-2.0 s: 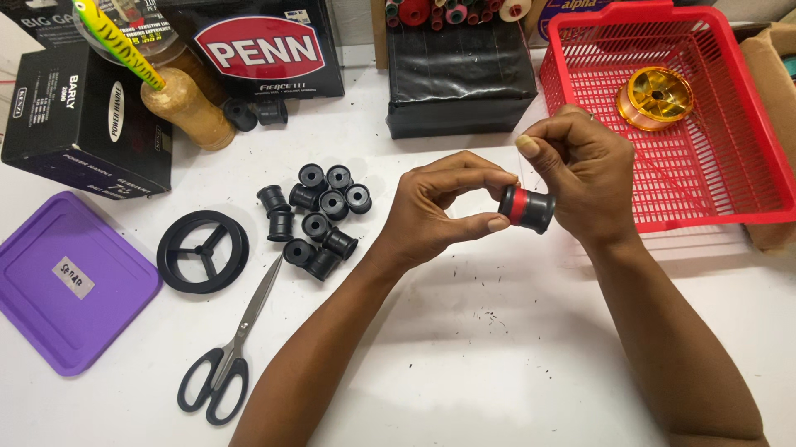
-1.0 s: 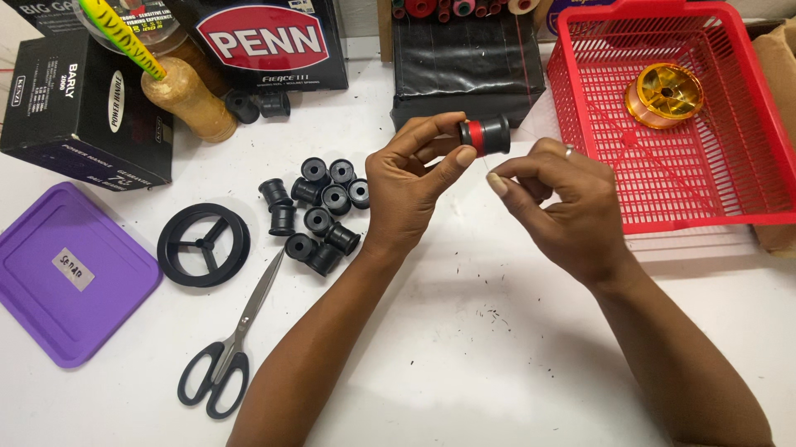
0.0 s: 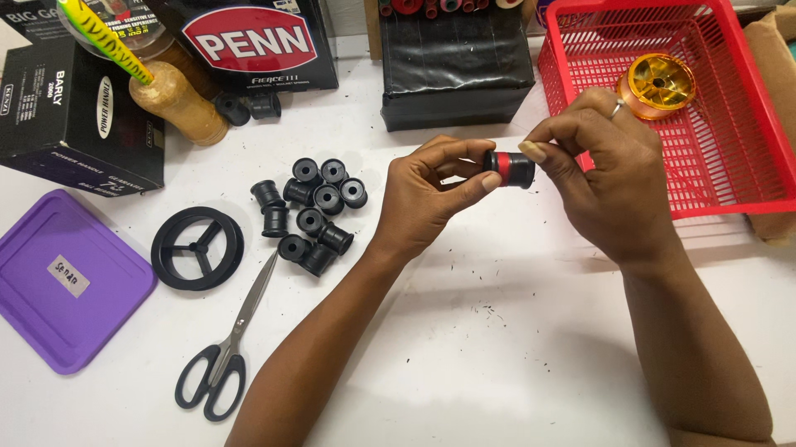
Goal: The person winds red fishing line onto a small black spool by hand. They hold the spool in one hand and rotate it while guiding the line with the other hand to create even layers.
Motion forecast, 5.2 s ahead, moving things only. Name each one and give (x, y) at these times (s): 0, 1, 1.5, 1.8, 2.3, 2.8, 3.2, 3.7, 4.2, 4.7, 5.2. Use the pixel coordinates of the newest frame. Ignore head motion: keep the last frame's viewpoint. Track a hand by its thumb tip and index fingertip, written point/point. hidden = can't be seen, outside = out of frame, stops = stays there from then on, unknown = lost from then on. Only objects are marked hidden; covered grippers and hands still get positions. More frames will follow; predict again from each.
small black spool wound with red line: (511, 169) (487, 142) (472, 129) (491, 146) (518, 182) (517, 183) (482, 136) (486, 140) (493, 149) (521, 183) (496, 153)
left hand: (497, 180)/(492, 145) (470, 154)/(462, 123) (457, 139)/(446, 115) (480, 158)/(471, 132) (505, 194)/(503, 158) (496, 193)/(499, 161) (468, 151)/(455, 117) (472, 150)/(465, 124) (482, 157)/(476, 137) (505, 189)/(504, 170) (479, 163)/(474, 131)
right hand: (526, 139)/(536, 147) (483, 160)/(484, 161) (483, 178)/(485, 174) (502, 165)/(512, 171) (518, 153)/(533, 156) (507, 146)/(512, 151) (473, 170)/(471, 171) (497, 181)/(503, 178) (504, 186)/(509, 183) (530, 138)/(540, 148) (496, 155)/(489, 156)

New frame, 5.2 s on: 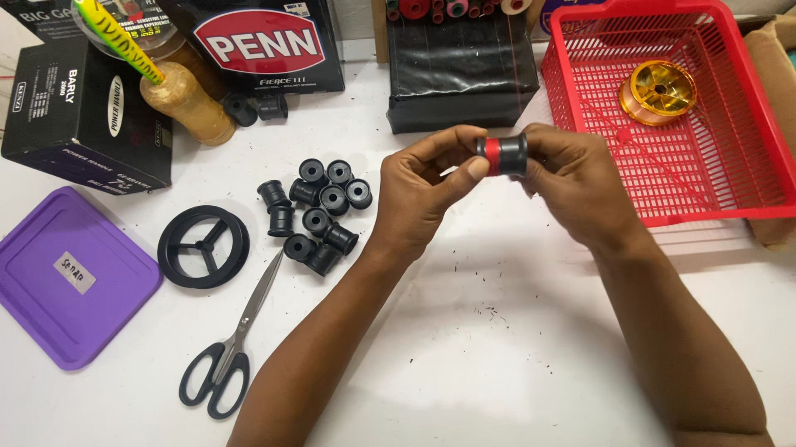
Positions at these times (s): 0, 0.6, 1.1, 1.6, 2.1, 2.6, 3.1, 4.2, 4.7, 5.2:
small black spool wound with red line: (504, 155) (499, 142) (531, 180) (527, 179) (490, 138) (499, 140) (498, 139) (505, 149) stops
left hand: (488, 165)/(482, 134) (484, 153)/(477, 130) (519, 191)/(512, 159) (506, 190)/(506, 156) (477, 144)/(471, 120) (486, 154)/(479, 137) (488, 157)/(478, 134) (493, 162)/(488, 144) (498, 170)/(488, 144) (500, 173)/(486, 141)
right hand: (503, 158)/(496, 159) (509, 185)/(514, 185) (543, 149)/(552, 152) (517, 152)/(513, 159) (492, 177)/(491, 169) (511, 157)/(518, 172) (510, 156)/(517, 163) (509, 161)/(510, 136) (514, 164)/(516, 142) (513, 158)/(519, 143)

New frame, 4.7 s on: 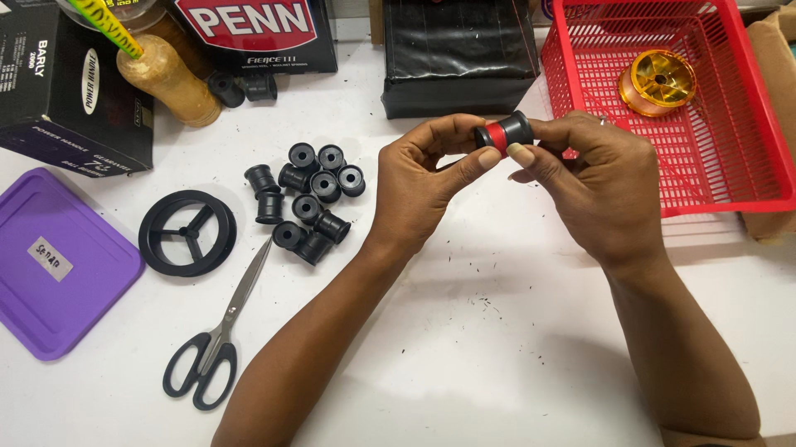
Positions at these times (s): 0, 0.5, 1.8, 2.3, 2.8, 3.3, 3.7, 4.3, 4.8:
small black spool wound with red line: (505, 134) (503, 133) (498, 141) (501, 140) (499, 136) (497, 138) (497, 138) (497, 146) (507, 173)
left hand: (496, 155)/(486, 128) (498, 158)/(484, 125) (494, 168)/(469, 105) (495, 168)/(466, 105) (488, 165)/(482, 112) (482, 160)/(484, 120) (480, 159)/(483, 128) (489, 166)/(485, 119) (500, 187)/(505, 145)
right hand: (512, 150)/(514, 126) (512, 143)/(518, 128) (509, 144)/(516, 145) (516, 145)/(519, 135) (509, 147)/(512, 137) (505, 150)/(506, 139) (503, 149)/(507, 141) (539, 130)/(523, 149) (522, 151)/(548, 129)

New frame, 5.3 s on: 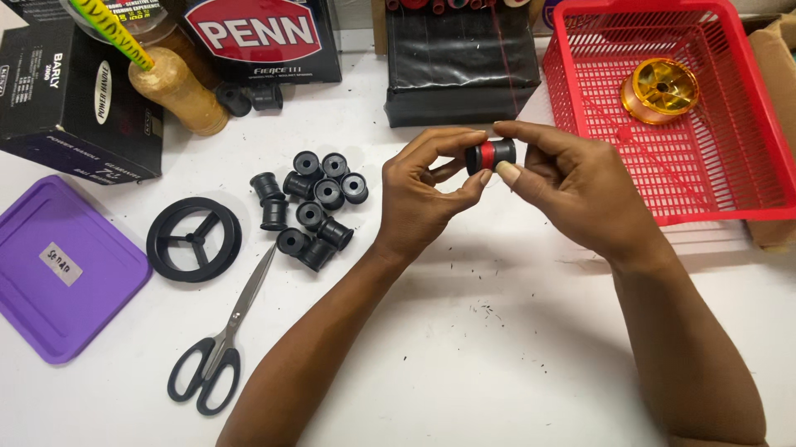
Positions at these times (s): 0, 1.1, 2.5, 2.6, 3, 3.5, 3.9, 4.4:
small black spool wound with red line: (491, 156) (498, 165) (508, 176) (508, 178) (513, 179) (511, 174) (515, 178) (462, 129)
left hand: (487, 174)/(484, 137) (494, 186)/(491, 146) (502, 191)/(503, 164) (503, 191)/(500, 167) (506, 194)/(503, 173) (497, 191)/(501, 178) (500, 195)/(505, 184) (460, 152)/(445, 118)
right hand: (502, 173)/(496, 128) (504, 168)/(491, 151) (520, 178)/(505, 158) (517, 178)/(503, 161) (524, 179)/(511, 159) (519, 178)/(501, 156) (519, 182)/(507, 162) (497, 189)/(484, 180)

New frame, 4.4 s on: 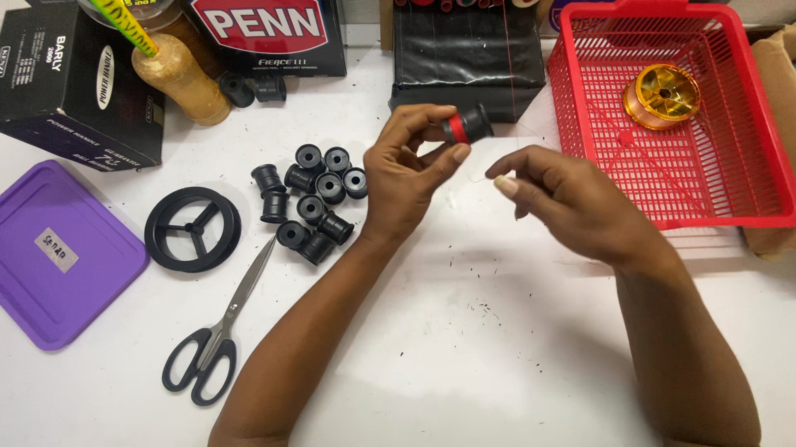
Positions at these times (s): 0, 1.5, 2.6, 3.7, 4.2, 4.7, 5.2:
small black spool wound with red line: (469, 125) (529, 180) (505, 147) (514, 152) (531, 180) (496, 138) (492, 140)
left hand: (466, 149)/(452, 114) (519, 193)/(523, 154) (495, 158)/(486, 118) (506, 168)/(503, 131) (519, 191)/(522, 153) (481, 147)/(473, 112) (479, 142)/(477, 121)
right hand: (501, 187)/(488, 178) (550, 132)/(556, 142) (501, 138)/(497, 143) (523, 158)/(533, 159) (527, 147)/(542, 145) (490, 162)/(493, 159) (492, 173)/(501, 195)

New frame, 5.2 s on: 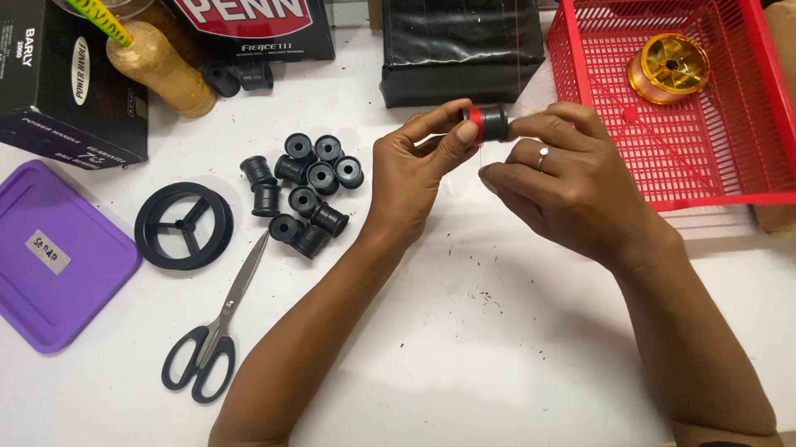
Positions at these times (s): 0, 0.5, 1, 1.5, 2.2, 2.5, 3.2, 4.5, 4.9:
small black spool wound with red line: (486, 123) (516, 151) (525, 161) (481, 114) (516, 145) (534, 165) (485, 114) (478, 108) (512, 144)
left hand: (473, 126)/(471, 103) (504, 159)/(504, 127) (510, 167)/(513, 134) (469, 120)/(461, 91) (506, 155)/(505, 120) (522, 173)/(523, 131) (471, 124)/(467, 92) (465, 119)/(460, 90) (506, 157)/(507, 126)
right hand: (487, 159)/(497, 182) (521, 128)/(531, 129) (515, 118)/(534, 122) (480, 149)/(482, 146) (516, 132)/(529, 140) (530, 122)/(543, 126) (490, 157)/(498, 159) (481, 167)/(484, 161) (523, 133)/(536, 136)

